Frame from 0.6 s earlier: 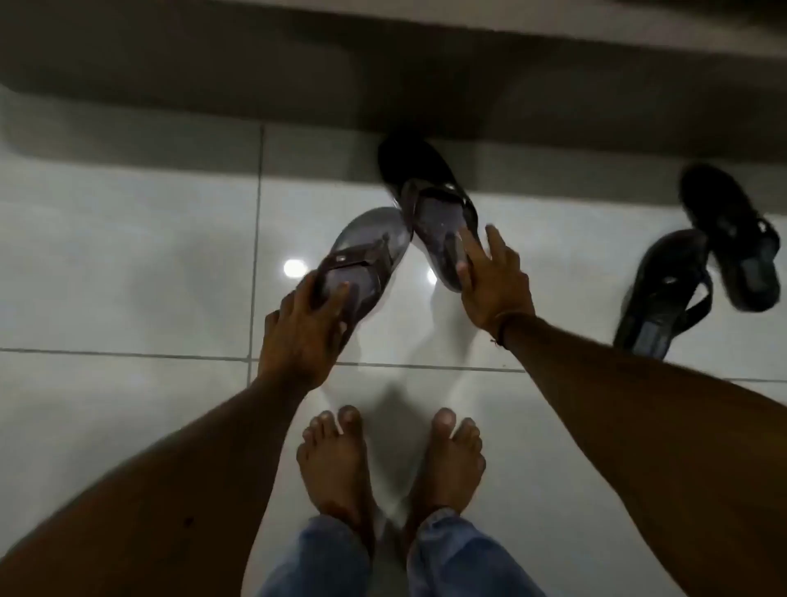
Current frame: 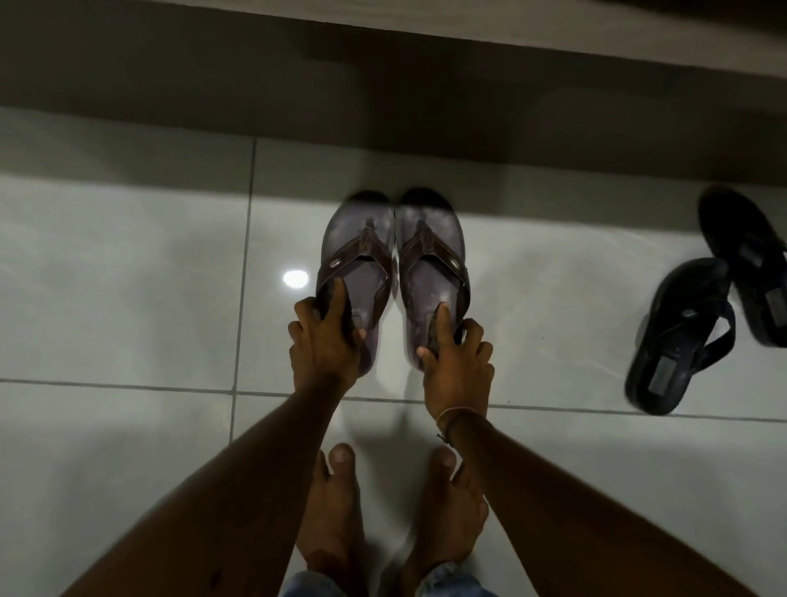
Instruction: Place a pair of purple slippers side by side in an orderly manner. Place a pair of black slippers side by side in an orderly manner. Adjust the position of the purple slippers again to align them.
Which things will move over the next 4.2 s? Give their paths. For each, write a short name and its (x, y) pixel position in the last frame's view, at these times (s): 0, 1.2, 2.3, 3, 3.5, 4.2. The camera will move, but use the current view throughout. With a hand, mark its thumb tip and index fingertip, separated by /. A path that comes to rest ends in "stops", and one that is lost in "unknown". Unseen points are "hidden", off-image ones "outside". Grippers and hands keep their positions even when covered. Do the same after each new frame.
purple slipper with brown straps: (357, 273) (366, 283) (366, 283) (366, 283) (368, 284) (360, 296)
purple slipper with brown straps: (432, 273) (438, 283) (438, 283) (438, 283) (437, 283) (427, 297)
black slipper: (680, 335) (680, 335) (690, 298) stops
black slipper: (749, 265) (749, 265) (759, 294) (749, 297) stops
left hand: (367, 328)/(336, 279) (374, 349)/(352, 298) (692, 348)/(681, 299) (672, 396)/(656, 353) (367, 362)/(342, 320) (353, 371)/(338, 317)
right hand: (424, 347)/(450, 305) (445, 365)/(476, 318) (749, 355)/(773, 327) (701, 386)/(720, 364) (437, 347)/(453, 309) (428, 363)/(440, 317)

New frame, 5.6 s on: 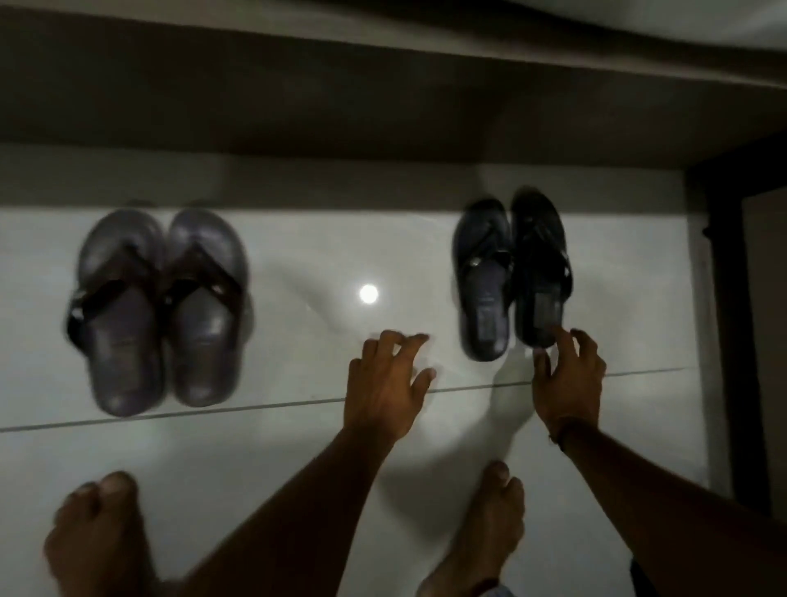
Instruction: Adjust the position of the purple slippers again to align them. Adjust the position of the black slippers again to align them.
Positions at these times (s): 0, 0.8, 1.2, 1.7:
black slipper: (483, 279) (461, 293) (450, 300) (451, 300)
black slipper: (541, 267) (517, 287) (506, 296) (507, 297)
left hand: (434, 367)/(423, 333) (468, 360)/(455, 311) (453, 368)/(442, 316) (459, 365)/(442, 316)
right hand: (541, 356)/(552, 330) (525, 350)/(533, 312) (514, 358)/(523, 321) (515, 357)/(522, 320)

